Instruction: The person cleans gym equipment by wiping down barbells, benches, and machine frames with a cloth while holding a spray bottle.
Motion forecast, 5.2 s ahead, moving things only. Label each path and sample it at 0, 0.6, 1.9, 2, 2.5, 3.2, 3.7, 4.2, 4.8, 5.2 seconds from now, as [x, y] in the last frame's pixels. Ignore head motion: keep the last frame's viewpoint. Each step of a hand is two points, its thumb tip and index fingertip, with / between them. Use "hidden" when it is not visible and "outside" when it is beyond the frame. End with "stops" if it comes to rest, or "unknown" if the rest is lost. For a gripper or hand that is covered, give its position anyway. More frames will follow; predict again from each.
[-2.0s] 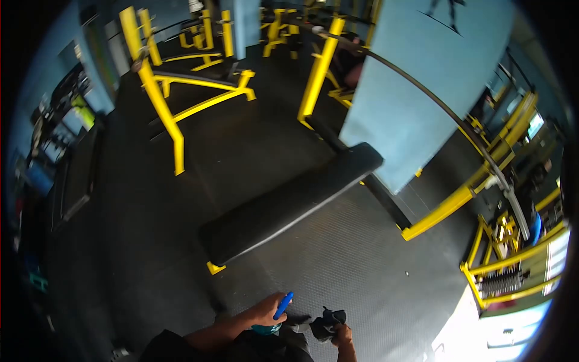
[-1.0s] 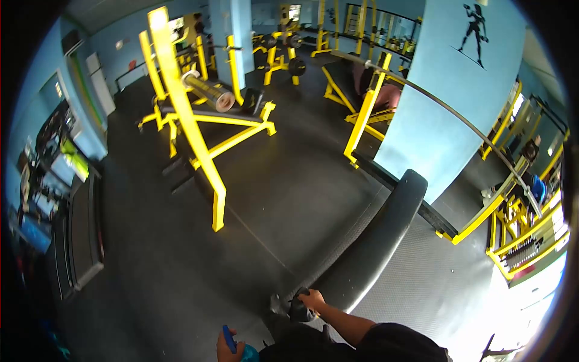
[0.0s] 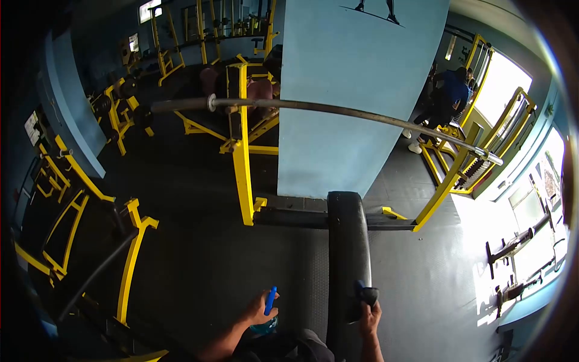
teal spray bottle with blue trigger: [266, 317] [251, 204] [177, 179] [178, 175] [178, 181] [157, 174] [126, 173] [132, 177] [136, 186] [146, 183]
grey and blue cleaning cloth: [365, 297] [342, 103] [251, 109] [256, 103] [230, 83] [185, 101] [157, 110] [170, 114] [218, 124] [249, 139]
left hand: [276, 310]/[274, 294] [258, 198]/[248, 189] [182, 177]/[183, 167] [183, 174]/[183, 163] [183, 180]/[183, 169] [161, 171]/[160, 164] [129, 171]/[130, 164] [135, 176]/[136, 166] [139, 184]/[142, 172] [150, 182]/[154, 172]
right hand: [364, 303]/[362, 300] [320, 105]/[322, 101] [269, 91]/[265, 95] [270, 84]/[271, 84] [234, 80]/[238, 77] [177, 117]/[174, 105] [146, 118]/[151, 107] [154, 122]/[155, 117] [216, 128]/[216, 122] [254, 135]/[255, 135]

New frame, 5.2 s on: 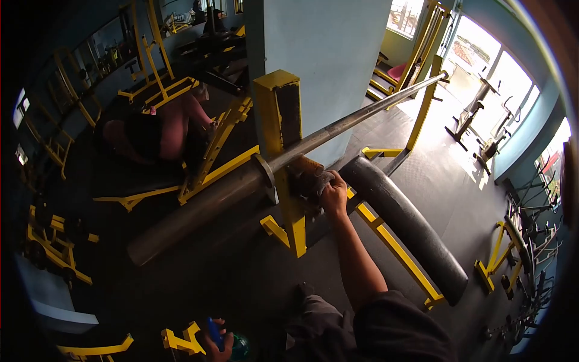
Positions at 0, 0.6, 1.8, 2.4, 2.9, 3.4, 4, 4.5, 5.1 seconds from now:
teal spray bottle with blue trigger: [230, 342] [285, 279] [287, 269] [283, 313] [321, 299] [330, 331] outside outside hidden
grey and blue cleaning cloth: [312, 186] [378, 143] [288, 126] [290, 261] [284, 242] [300, 294] outside outside hidden
left hand: [231, 336]/[217, 322] [288, 270]/[276, 257] [296, 264]/[280, 242] [285, 306]/[265, 297] [326, 289]/[308, 289] [331, 322]/[313, 327] outside unknown
right hand: [318, 176]/[314, 175] [378, 134]/[372, 118] [257, 99]/[250, 91] [301, 258]/[289, 263] [299, 249]/[288, 246] [298, 290]/[297, 290] outside outside unknown

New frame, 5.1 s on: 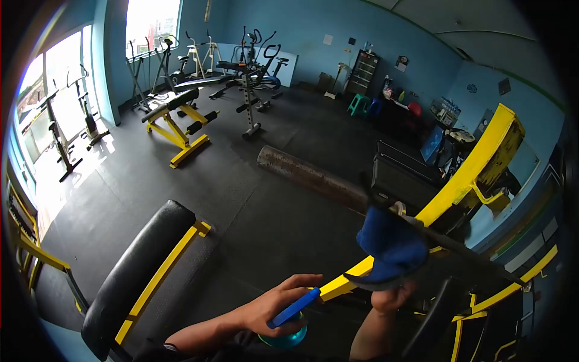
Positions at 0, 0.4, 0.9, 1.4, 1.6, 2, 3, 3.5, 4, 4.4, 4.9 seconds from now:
teal spray bottle with blue trigger: [286, 324] [271, 275] [241, 263] [241, 269] [252, 275] [280, 285] [324, 293] [327, 290] [351, 271] [332, 264] [315, 267]
grey and blue cleaning cloth: [391, 246] [301, 182] [293, 172] [399, 251] [393, 256] [384, 268] [367, 292] [462, 230] [461, 228] [524, 138] [502, 139]
left hand: [303, 325]/[322, 297] [283, 276]/[293, 254] [248, 263]/[257, 242] [247, 270]/[257, 253] [258, 279]/[270, 263] [285, 292]/[298, 275] [334, 296]/[343, 279] [326, 302]/[345, 279] [336, 298]/[351, 277] [324, 289]/[337, 270] [300, 291]/[319, 274]
right hand: [390, 273]/[405, 245] [287, 181]/[303, 151] [262, 161]/[265, 144] [389, 226]/[408, 218] [394, 244]/[411, 239] [395, 248]/[408, 249] [389, 276]/[382, 275] [459, 225]/[457, 223] [484, 193]/[466, 185] [530, 124]/[513, 122] [505, 150]/[513, 135]

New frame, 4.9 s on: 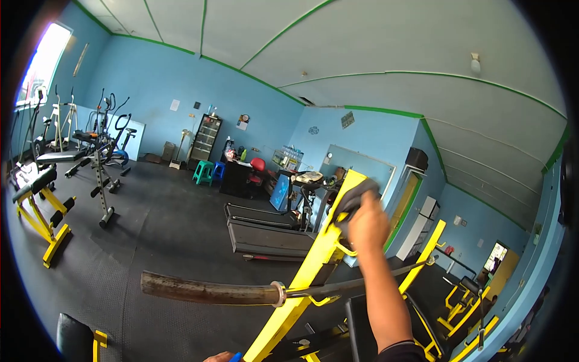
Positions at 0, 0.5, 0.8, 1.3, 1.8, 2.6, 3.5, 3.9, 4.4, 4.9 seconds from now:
teal spray bottle with blue trigger: [236, 357] outside outside outside outside outside outside outside outside outside
grey and blue cleaning cloth: [356, 199] [359, 191] [359, 192] [333, 213] [325, 196] [361, 239] [259, 361] outside [288, 342] [334, 329]
left hand: outside/[244, 361] outside outside outside/[167, 361] outside outside outside outside outside outside/[318, 358]
right hand: [361, 207]/[366, 192] [333, 205]/[336, 196] [335, 192]/[339, 188] [305, 258]/[309, 254] [321, 237]/[322, 227] [345, 261]/[350, 250] [243, 353]/[245, 349] outside [273, 350]/[270, 350] [331, 329]/[332, 327]

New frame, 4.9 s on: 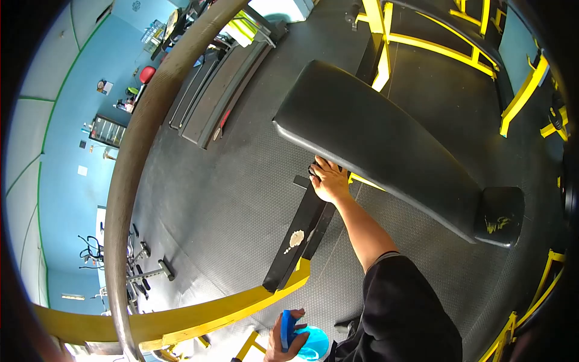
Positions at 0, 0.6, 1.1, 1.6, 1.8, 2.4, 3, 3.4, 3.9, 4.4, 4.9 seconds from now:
teal spray bottle with blue trigger: [303, 338] [299, 329] [280, 336] [283, 346] outside outside outside outside outside [462, 336] [488, 279]
grey and blue cleaning cloth: [318, 169] [323, 187] [310, 221] [297, 242] [289, 270] outside outside outside [361, 339] [520, 305] [502, 301]
left hand: [309, 335]/[297, 312] [299, 324]/[285, 298] [281, 325]/[268, 307] [285, 341]/[273, 326] outside/[260, 353] outside outside outside outside [471, 340]/[488, 318] [495, 284]/[502, 271]
right hand: [312, 177]/[313, 167] [317, 164]/[341, 160] [297, 217]/[312, 211] [278, 247]/[309, 247] [268, 274]/[294, 271] outside outside outside [371, 350]/[378, 330] [524, 303]/[529, 278] [503, 290]/[507, 288]

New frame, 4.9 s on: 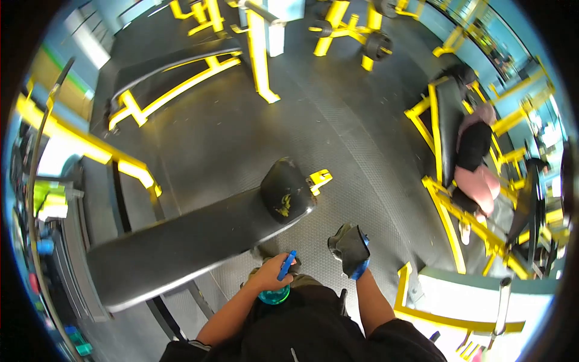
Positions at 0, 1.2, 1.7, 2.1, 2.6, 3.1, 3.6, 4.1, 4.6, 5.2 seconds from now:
teal spray bottle with blue trigger: [278, 284] [333, 166] [327, 167] [326, 169] [321, 170] [331, 164] [328, 156] [324, 151] [313, 142] [281, 155]
grey and blue cleaning cloth: [350, 249] [311, 198] [313, 190] [308, 190] [311, 197] [308, 206] [322, 175] [327, 174] [316, 172] [310, 188]
left hand: [291, 279]/[293, 261] [334, 163]/[329, 153] [328, 163]/[323, 155] [325, 167]/[321, 158] [321, 168]/[317, 160] [332, 168]/[329, 160] [329, 156]/[329, 147] [326, 148]/[323, 139] [314, 138]/[304, 129] [277, 148]/[265, 139]
right hand: [342, 241]/[343, 237] [308, 190]/[310, 188] [308, 187]/[306, 183] [309, 187]/[308, 189] [305, 193]/[306, 195] [308, 203]/[304, 201] [321, 185]/[325, 180] [305, 183]/[307, 175] [300, 183]/[299, 180] [301, 197]/[298, 192]

